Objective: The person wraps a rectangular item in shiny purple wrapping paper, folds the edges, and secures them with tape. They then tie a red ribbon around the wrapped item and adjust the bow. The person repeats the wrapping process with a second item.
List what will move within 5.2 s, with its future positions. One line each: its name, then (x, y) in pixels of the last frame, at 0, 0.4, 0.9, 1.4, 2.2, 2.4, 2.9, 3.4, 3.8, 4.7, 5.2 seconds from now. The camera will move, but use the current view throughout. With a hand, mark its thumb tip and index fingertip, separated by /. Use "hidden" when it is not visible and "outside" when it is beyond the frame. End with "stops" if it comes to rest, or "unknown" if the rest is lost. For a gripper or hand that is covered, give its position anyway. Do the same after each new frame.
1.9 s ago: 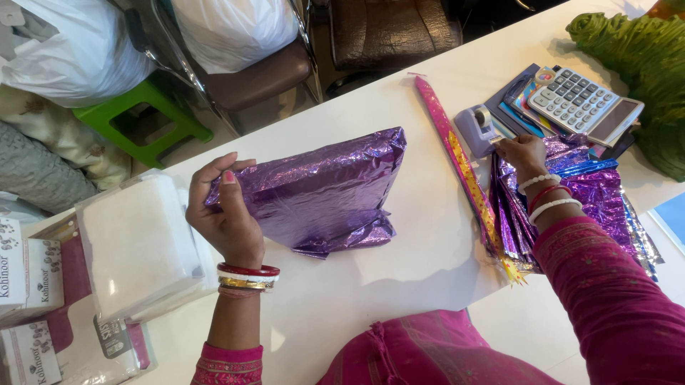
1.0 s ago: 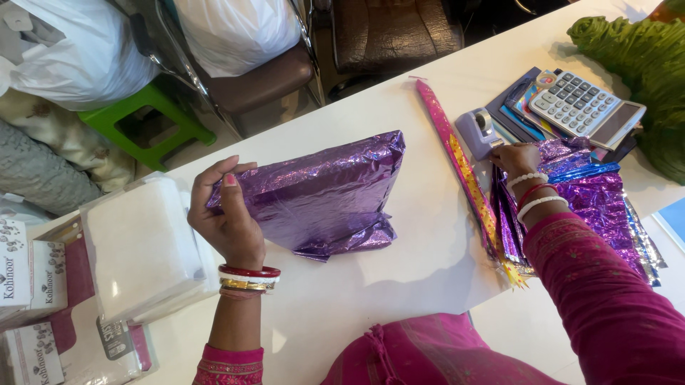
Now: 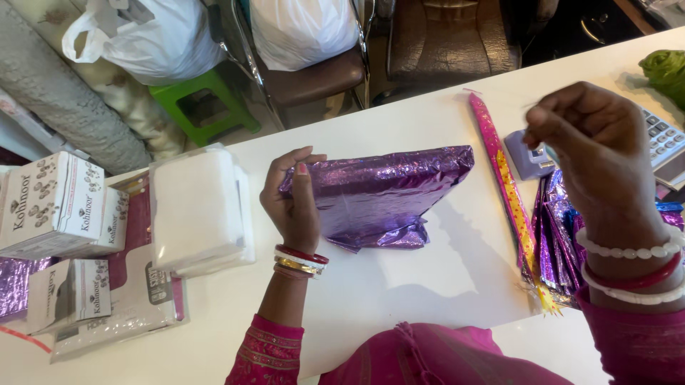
purple foil-wrapped package: (377, 198) (371, 207) (369, 212) (370, 215) (367, 216) (366, 216) (366, 215) (367, 218) (368, 216) (358, 180) (374, 197)
piece of clear tape: (542, 137) (317, 181) (311, 183) (309, 174) (306, 172) (303, 174) (299, 178) (296, 180) hidden hidden hidden
left hand: (300, 167)/(308, 152) (294, 177)/(308, 161) (291, 180)/(295, 155) (302, 169)/(308, 151) (288, 158)/(298, 165) (282, 160)/(290, 166) (285, 164)/(282, 170) (289, 172)/(283, 174) (288, 161)/(295, 156) (328, 201)/(320, 195) (302, 184)/(310, 173)
right hand: (530, 125)/(529, 128) (311, 172)/(317, 180) (312, 181)/(316, 184) (318, 180)/(318, 178) (321, 174)/(312, 166) (318, 176)/(309, 167) (312, 183)/(314, 162) (317, 189)/(315, 170) (326, 182)/(310, 172) (402, 202)/(405, 180) (436, 170)/(415, 169)

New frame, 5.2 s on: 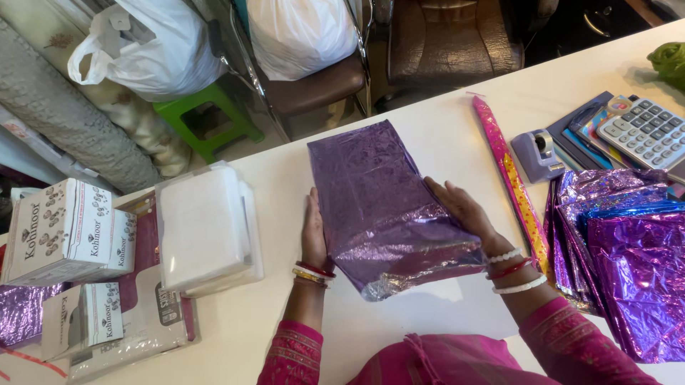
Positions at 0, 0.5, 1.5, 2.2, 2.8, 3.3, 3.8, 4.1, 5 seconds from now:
purple foil-wrapped package: (383, 209) (437, 200) (412, 166) (408, 176) (409, 174) (408, 173) (410, 173) (399, 182) (412, 208)
left hand: (309, 199)/(317, 185) (280, 192)/(312, 141) (363, 192)/(308, 158) (311, 148)/(321, 120) (362, 219)/(304, 132) (355, 227)/(314, 137) (355, 228)/(316, 136) (354, 221)/(309, 129) (343, 224)/(307, 163)
right hand: (447, 180)/(425, 177) (570, 147)/(486, 114) (497, 147)/(500, 129) (554, 98)/(541, 107) (562, 133)/(533, 63) (537, 72)/(536, 67) (545, 145)/(599, 95) (432, 189)/(419, 127) (358, 217)/(344, 209)

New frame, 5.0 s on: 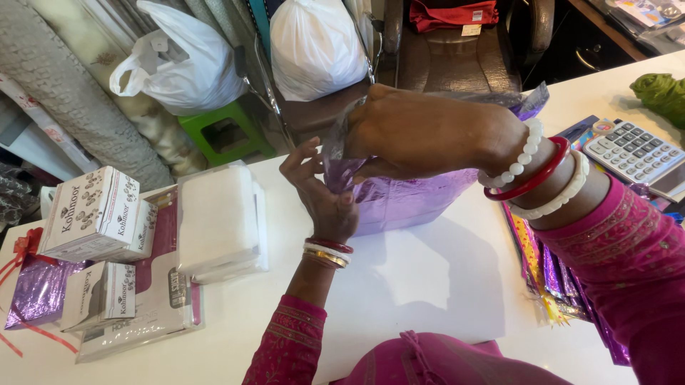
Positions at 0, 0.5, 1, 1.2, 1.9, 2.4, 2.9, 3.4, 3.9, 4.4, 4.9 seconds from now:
purple foil-wrapped package: (405, 184) (406, 180) (407, 177) (409, 176) (407, 173) (403, 167) stops
left hand: (345, 197)/(317, 149) (357, 181)/(331, 145) (356, 168)/(329, 138) (355, 165)/(339, 149) (355, 155)/(360, 137) (358, 141)/(369, 133) (368, 147)/(373, 124) (378, 151)/(376, 108) (358, 124)/(351, 110) (359, 128)/(364, 120) (368, 124)/(368, 104)
right hand: (358, 183)/(347, 179) (361, 168)/(369, 154) (369, 157)/(370, 146) (373, 156)/(377, 144) (378, 155)/(362, 142) (371, 141)/(368, 126) (372, 143)/(363, 131) (374, 135)/(362, 115) (359, 116)/(356, 93) stops

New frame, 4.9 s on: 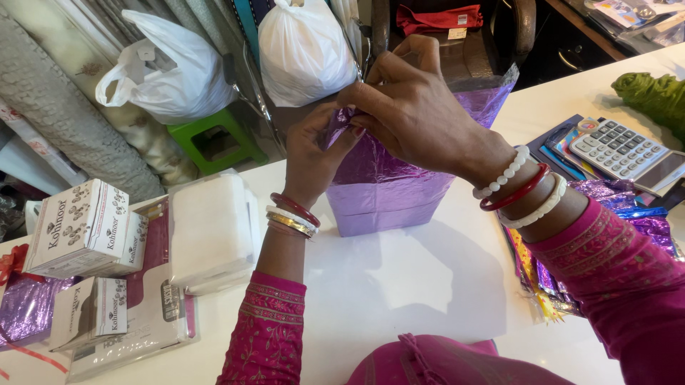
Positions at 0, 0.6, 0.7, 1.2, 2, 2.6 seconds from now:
left hand: (359, 129)/(359, 108) (355, 127)/(351, 105) (355, 127)/(349, 103) (361, 130)/(354, 101) (348, 122)/(338, 150) (336, 112)/(337, 97)
right hand: (347, 123)/(343, 99) (459, 148)/(503, 129) (451, 151)/(485, 129) (457, 135)/(472, 124) (464, 112)/(447, 122) (455, 113)/(458, 104)

